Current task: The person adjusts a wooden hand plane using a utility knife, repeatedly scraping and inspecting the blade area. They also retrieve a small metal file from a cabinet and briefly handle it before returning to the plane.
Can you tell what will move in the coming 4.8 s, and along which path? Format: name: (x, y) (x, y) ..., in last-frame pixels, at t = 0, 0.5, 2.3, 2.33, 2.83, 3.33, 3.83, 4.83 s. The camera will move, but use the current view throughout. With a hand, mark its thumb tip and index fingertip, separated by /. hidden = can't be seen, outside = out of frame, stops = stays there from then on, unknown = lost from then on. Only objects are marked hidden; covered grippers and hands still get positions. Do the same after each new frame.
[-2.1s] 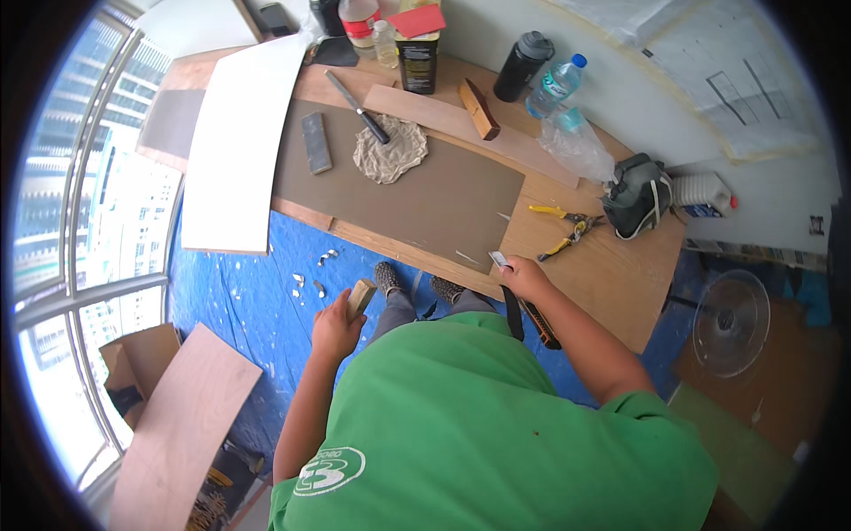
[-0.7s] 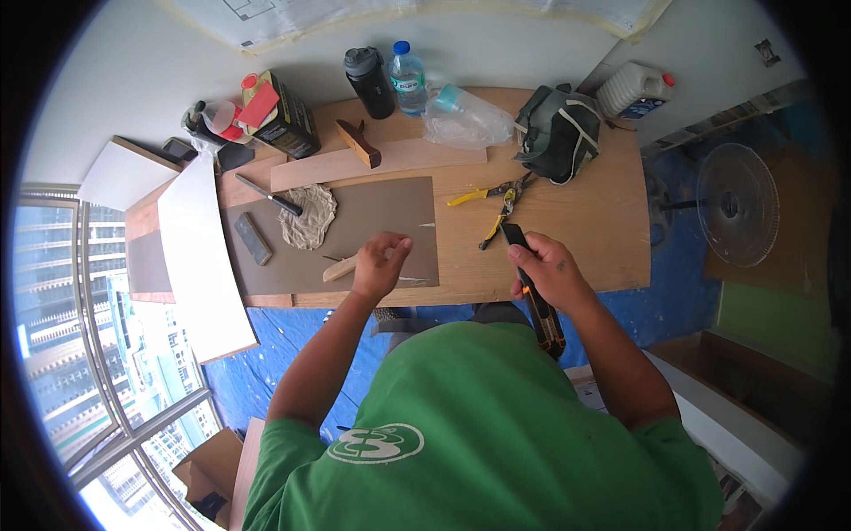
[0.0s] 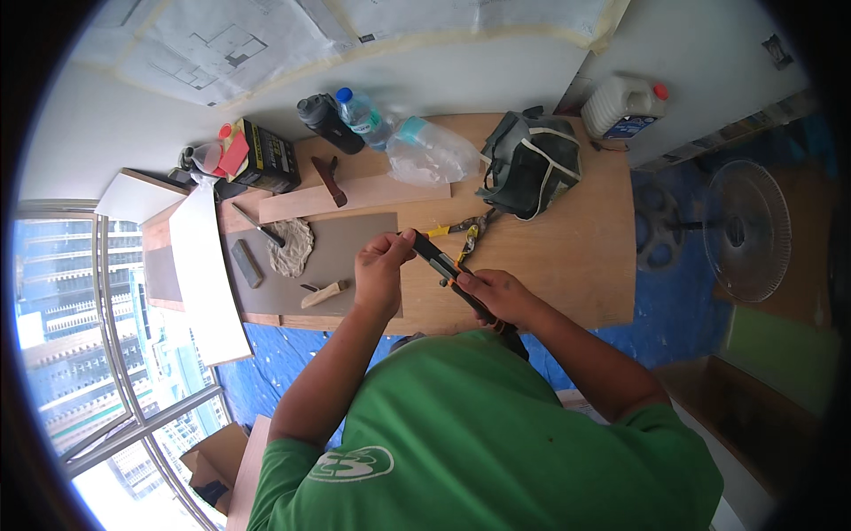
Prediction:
black and orange utility knife: (456, 279) (472, 268) (407, 190) stops
yellow and black utility knife: hidden hidden (539, 182) (540, 181) (529, 167) (535, 162) (560, 135) (403, 245)
left hand: (406, 230)/(414, 237) (344, 302)/(351, 299) (372, 422)/(371, 422) (370, 418)/(368, 418) (364, 402)/(360, 402) (381, 418)/(376, 420) (368, 396)/(362, 395) (371, 411)/(365, 408)
right hand: (460, 280)/(465, 298) (469, 268)/(457, 265) (560, 186)/(558, 184) (564, 190)/(562, 187) (538, 176)/(536, 168) (555, 164)/(556, 158) (571, 147)/(561, 146) (410, 248)/(407, 250)

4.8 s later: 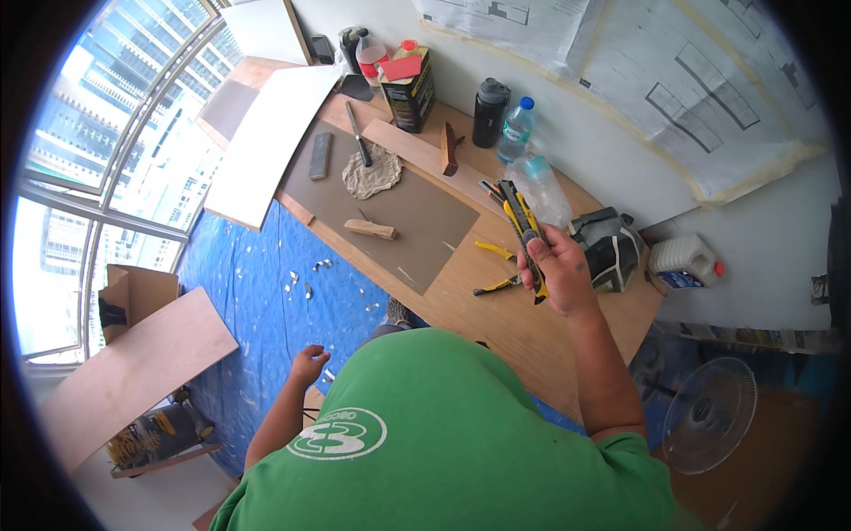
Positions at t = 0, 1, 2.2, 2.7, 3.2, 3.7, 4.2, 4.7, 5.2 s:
yellow and black utility knife: (524, 232) (501, 232) (503, 243) (478, 240) (485, 253) (474, 274) (509, 298) (532, 299) (512, 228)
left hand: (328, 354)/(321, 348) (498, 252)/(478, 238) (479, 233)/(467, 247) (479, 255)/(460, 262) (473, 246)/(475, 278) (470, 277)/(452, 269) (350, 361)/(420, 377) (221, 278)/(236, 290) (301, 374)/(299, 372)
right hand: (531, 237)/(520, 239) (528, 238)/(495, 226) (523, 246)/(496, 261) (494, 261)/(476, 259) (494, 274)/(481, 261) (482, 280)/(467, 288) (503, 311)/(506, 303) (515, 309)/(519, 308) (523, 232)/(515, 213)

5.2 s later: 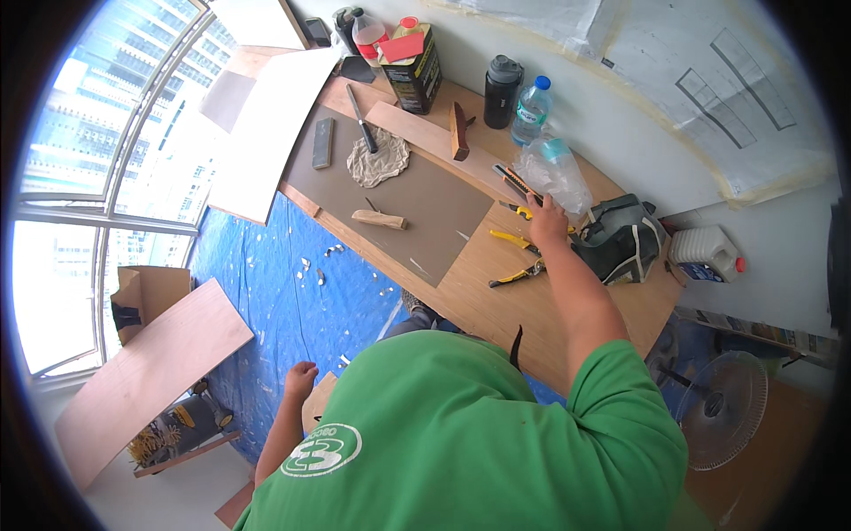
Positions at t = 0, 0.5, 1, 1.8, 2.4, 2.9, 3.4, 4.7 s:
light wooden block plane with metal pin: (379, 219) (379, 219) (379, 219) (379, 219) (394, 211) (322, 230) (247, 309) (235, 329)
yellow and black utility knife: (528, 214) (526, 213) (525, 212) (515, 302) (478, 394) (417, 387) (265, 367) (245, 362)
left hand: (315, 369)/(313, 366) (324, 413)/(322, 408) (320, 391)/(316, 385) (372, 258)/(377, 234) (382, 222)/(390, 212) (317, 267)/(344, 221) (250, 357)/(278, 295) (229, 373)/(276, 326)
right hand: (540, 218)/(531, 197) (543, 216)/(532, 193) (543, 216)/(534, 196) (509, 321)/(505, 309) (480, 380)/(494, 376) (458, 376)/(458, 356) (257, 374)/(271, 368) (246, 381)/(248, 385)

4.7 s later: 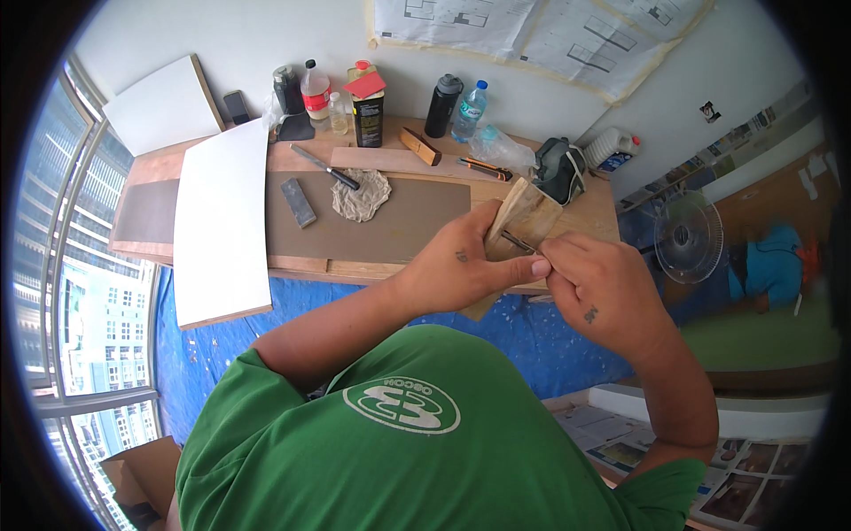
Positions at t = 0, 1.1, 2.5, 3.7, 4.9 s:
left hand: (545, 268)/(531, 221) (537, 279)/(534, 244) stops

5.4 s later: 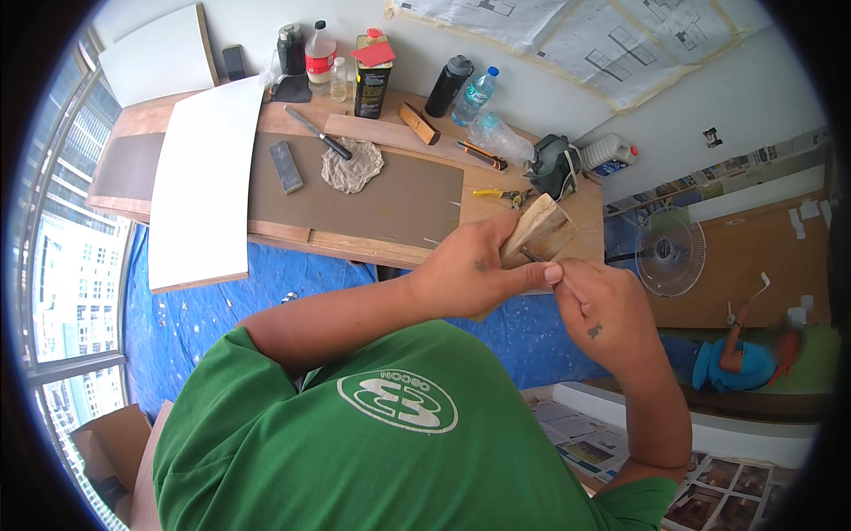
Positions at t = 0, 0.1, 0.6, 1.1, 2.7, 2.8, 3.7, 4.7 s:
light wooden block plane with metal pin: (536, 236) (538, 239) (537, 239) (539, 238) (529, 241) (530, 241) (534, 253) (532, 251)
left hand: (558, 277)/(537, 241) (552, 280)/(533, 243) (554, 289)/(533, 240) (558, 282)/(535, 242) (544, 276)/(519, 251) (544, 275)/(520, 250) (552, 294)/(531, 259) (553, 297)/(537, 253)
right hand: (559, 283)/(566, 285) (558, 285)/(565, 285) (575, 290)/(573, 285) (564, 286)/(568, 284) (557, 288)/(563, 288) (557, 288)/(562, 288) (557, 303)/(557, 298) (565, 299)/(571, 302)

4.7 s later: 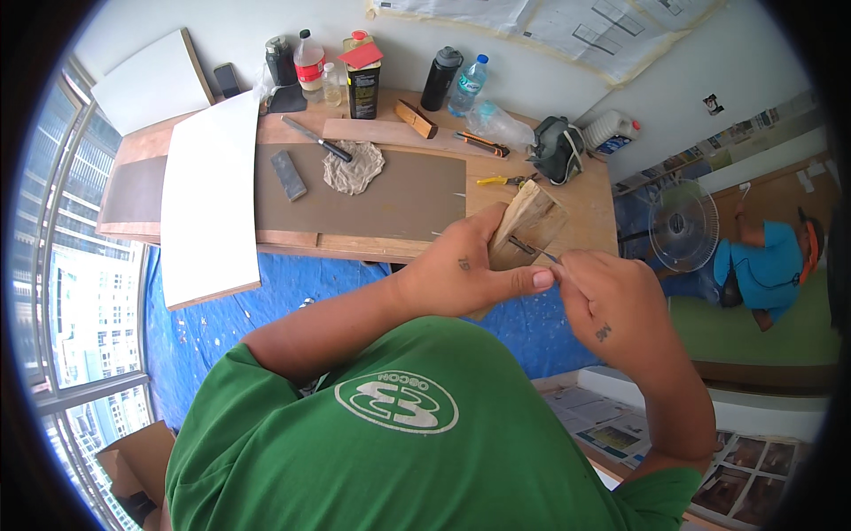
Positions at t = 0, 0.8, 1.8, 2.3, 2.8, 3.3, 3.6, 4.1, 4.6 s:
light wooden block plane with metal pin: (527, 231) (536, 226) (535, 218) (530, 213) stops
yellow and black utility knife: (556, 262) (552, 251) (549, 242) (546, 238) (542, 236) (544, 234) (560, 239) (564, 246) (550, 248)
left hand: (551, 277)/(535, 233) (563, 261)/(545, 233) (558, 255)/(543, 221) (558, 247)/(541, 219) (551, 247)/(539, 217) (550, 247)/(533, 216) (549, 259)/(539, 211) (547, 258)/(532, 219) (550, 252)/(534, 218)
right hand: (566, 279)/(572, 281) (568, 272)/(566, 267) (561, 265)/(564, 258) (555, 261)/(557, 252) (555, 257)/(555, 253) (558, 255)/(560, 250) (564, 255)/(565, 248) (573, 260)/(576, 252) (564, 264)/(568, 259)

